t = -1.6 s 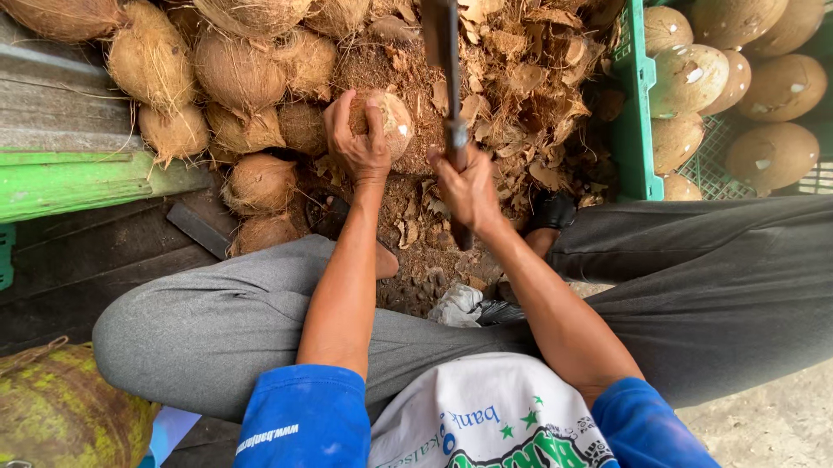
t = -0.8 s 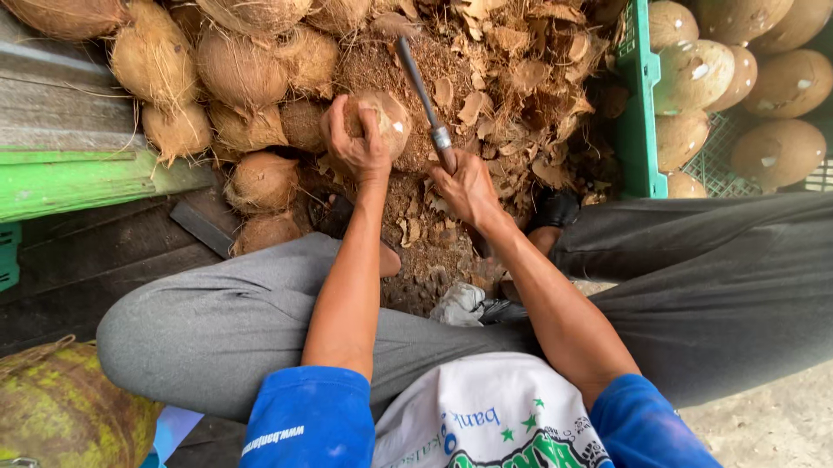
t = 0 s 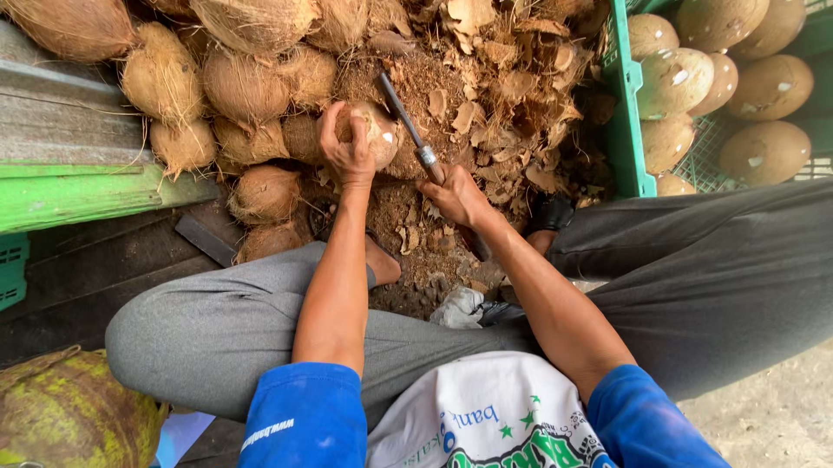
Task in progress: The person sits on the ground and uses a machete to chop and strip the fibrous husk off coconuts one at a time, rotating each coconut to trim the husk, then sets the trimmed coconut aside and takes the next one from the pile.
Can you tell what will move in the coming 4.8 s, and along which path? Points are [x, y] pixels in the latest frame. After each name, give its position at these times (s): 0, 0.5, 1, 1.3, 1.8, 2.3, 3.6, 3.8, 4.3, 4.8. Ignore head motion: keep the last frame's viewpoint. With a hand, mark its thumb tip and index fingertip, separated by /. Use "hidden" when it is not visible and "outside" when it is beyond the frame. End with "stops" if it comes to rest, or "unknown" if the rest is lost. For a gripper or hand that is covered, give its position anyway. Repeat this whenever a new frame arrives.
round tan coconut with white nicks: [367, 137] [370, 138] [365, 137] [363, 135] [360, 126] [378, 129] [384, 130] [396, 128] [392, 127] [401, 126]
machete with wooden handle: [426, 153] [430, 160] [423, 166] [439, 149] [459, 125] [446, 135] [434, 148] [442, 148] [438, 154] [459, 142]
left hand: [354, 112]/[347, 105] [363, 119]/[352, 109] [358, 123]/[342, 114] [355, 110]/[325, 110] [355, 93]/[331, 96] [351, 88]/[365, 114] [366, 90]/[368, 104] [381, 89]/[377, 93] [384, 88]/[375, 92] [397, 92]/[391, 85]
right hand: [419, 184]/[442, 191] [423, 188]/[439, 192] [424, 196]/[434, 203] [439, 180]/[444, 185] [447, 155]/[465, 163] [431, 164]/[445, 179] [431, 176]/[445, 186] [435, 174]/[452, 187] [425, 172]/[454, 188] [441, 174]/[461, 185]

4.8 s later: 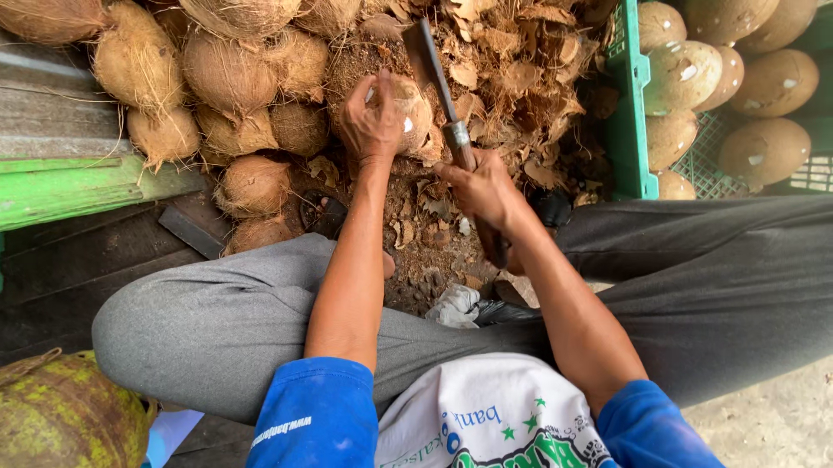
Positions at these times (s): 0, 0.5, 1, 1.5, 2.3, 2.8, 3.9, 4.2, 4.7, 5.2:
round tan coconut with white nicks: [396, 114] [392, 113] [385, 116] [383, 116] [375, 121] [368, 121] [369, 118] [362, 117] [347, 120] [361, 124]
machete with wooden handle: [457, 134] [452, 139] [447, 133] [442, 149] [447, 134] [431, 145] [432, 155] [454, 129] [456, 142] [463, 112]
left hand: [393, 78]/[386, 70] [386, 74]/[385, 89] [386, 82]/[360, 68] [374, 79]/[372, 89] [379, 91]/[351, 102] [369, 92]/[340, 96] [370, 93]/[350, 96] [367, 94]/[330, 101] [366, 118]/[326, 92] [338, 82]/[347, 102]
right hand: [438, 167]/[459, 179] [439, 163]/[449, 182] [437, 156]/[448, 165] [433, 173]/[435, 188] [436, 159]/[442, 174] [423, 173]/[443, 191] [420, 185]/[432, 189] [443, 158]/[454, 168] [457, 173]/[472, 175] [442, 141]/[467, 160]

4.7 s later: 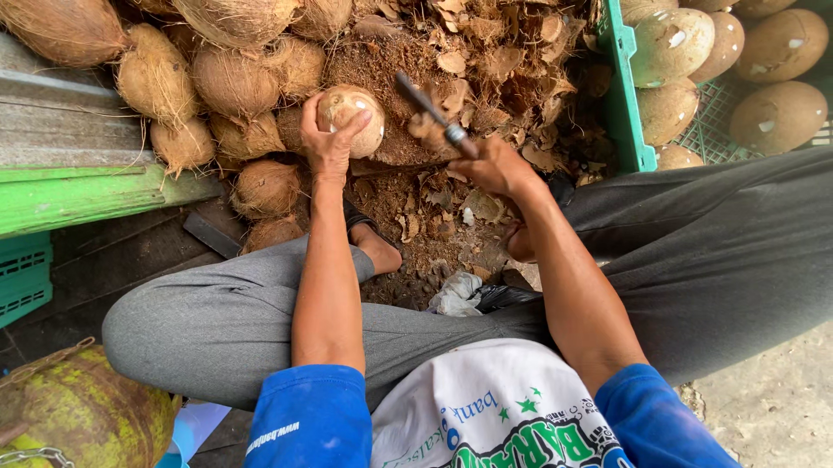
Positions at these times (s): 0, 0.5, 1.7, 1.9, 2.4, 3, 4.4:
round tan coconut with white nicks: [349, 121] [363, 124] [372, 119] [369, 124] stops
machete with wooden handle: [456, 134] [456, 102] [450, 108] [425, 133] [434, 116] [424, 136] [433, 127]
left hand: [366, 117]/[329, 96] [338, 85]/[349, 105] [346, 81]/[355, 105] [344, 80]/[352, 103] [341, 82]/[349, 110] [339, 90]/[346, 111] [340, 95]/[348, 114]
right hand: [458, 164]/[473, 166] [438, 132]/[463, 149] [425, 136]/[435, 156] [420, 157]/[435, 171] [417, 146]/[433, 161] [420, 164]/[427, 176] [413, 151]/[432, 169]

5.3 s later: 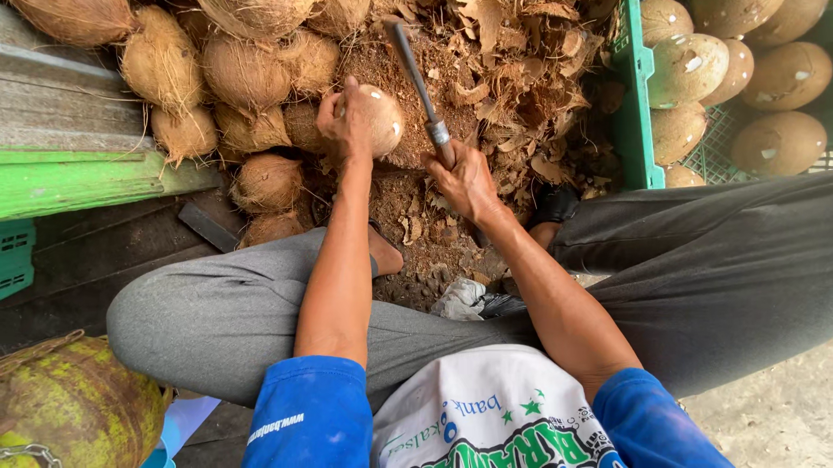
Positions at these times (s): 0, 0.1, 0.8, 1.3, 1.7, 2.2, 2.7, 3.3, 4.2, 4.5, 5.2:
machete with wooden handle: [439, 133] [428, 146] [431, 140] [437, 137] [430, 152] [429, 143] [453, 133] [431, 136] [426, 136] [425, 135] [429, 145]
left hand: [352, 82]/[356, 106] [348, 79]/[353, 106] [366, 85]/[362, 103] [369, 97]/[359, 102] [365, 96]/[358, 95] [376, 99]/[361, 89] [360, 97]/[357, 104] [353, 80]/[371, 96] [355, 80]/[365, 98] [350, 85]/[364, 101] [363, 87]/[367, 99]
right hand: [429, 159]/[444, 173] [423, 167]/[438, 181] [430, 170]/[442, 183] [433, 167]/[445, 181] [433, 175]/[443, 188] [424, 183]/[438, 188] [444, 162]/[456, 165] [423, 157]/[442, 171] [415, 158]/[436, 172] [412, 156]/[435, 172] [425, 167]/[434, 182]

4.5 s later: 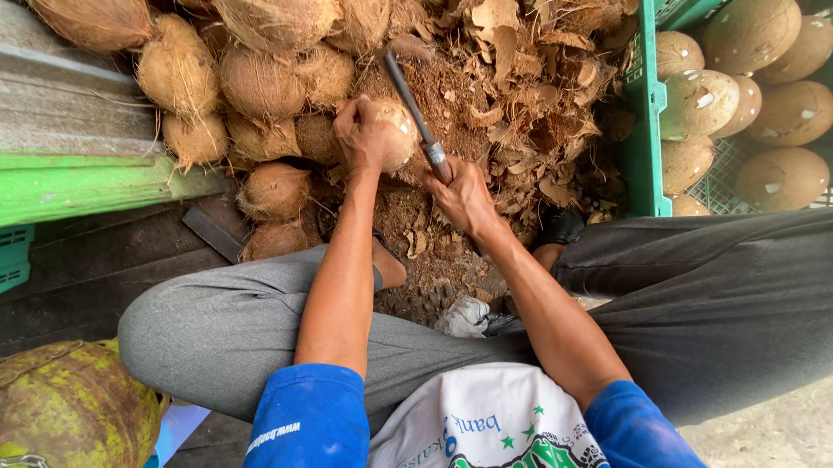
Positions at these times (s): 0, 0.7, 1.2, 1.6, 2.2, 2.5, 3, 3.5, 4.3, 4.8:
machete with wooden handle: [435, 152] [438, 161] [437, 163] [451, 146] [481, 132] [477, 133] [437, 158] [436, 161] [438, 159] [436, 170]
left hand: [361, 98]/[374, 113] [375, 102]/[377, 112] [369, 115]/[372, 118] [369, 119]/[368, 115] [387, 115]/[349, 110] [392, 121]/[339, 112] [372, 102]/[363, 104] [360, 88]/[372, 117] [370, 88]/[373, 114] [361, 90]/[366, 109]
right hand: [420, 171]/[442, 188] [432, 183]/[441, 197] [425, 189]/[442, 202] [433, 173]/[452, 193] [466, 158]/[476, 171] [479, 160]/[476, 169] [428, 184]/[452, 195] [428, 181]/[443, 195] [439, 181]/[439, 194] [435, 193]/[437, 201]

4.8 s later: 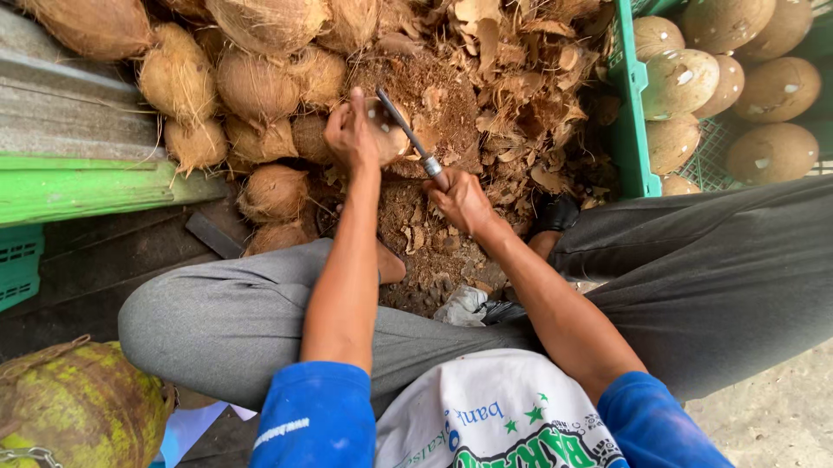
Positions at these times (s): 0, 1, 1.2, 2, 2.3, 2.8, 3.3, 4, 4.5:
round tan coconut with white nicks: [375, 133] [381, 132] [380, 133] [380, 132] [377, 131] [374, 133] [375, 121] [384, 130] [392, 127]
machete with wooden handle: [431, 165] [440, 149] [438, 153] [440, 149] [440, 138] [433, 156] [546, 95] [441, 151] [458, 149]
left hand: [354, 92]/[360, 111] [364, 96]/[373, 119] [361, 90]/[369, 105] [358, 96]/[369, 117] [361, 99]/[371, 119] [357, 94]/[356, 116] [390, 114]/[351, 106] [374, 96]/[368, 106] [387, 91]/[377, 101]
right hand: [430, 188]/[433, 196] [430, 166]/[437, 176] [431, 171]/[447, 185] [426, 170]/[437, 184] [431, 167]/[448, 183] [429, 184]/[447, 197] [517, 119]/[524, 130] [436, 168]/[440, 173] [456, 169]/[452, 177]

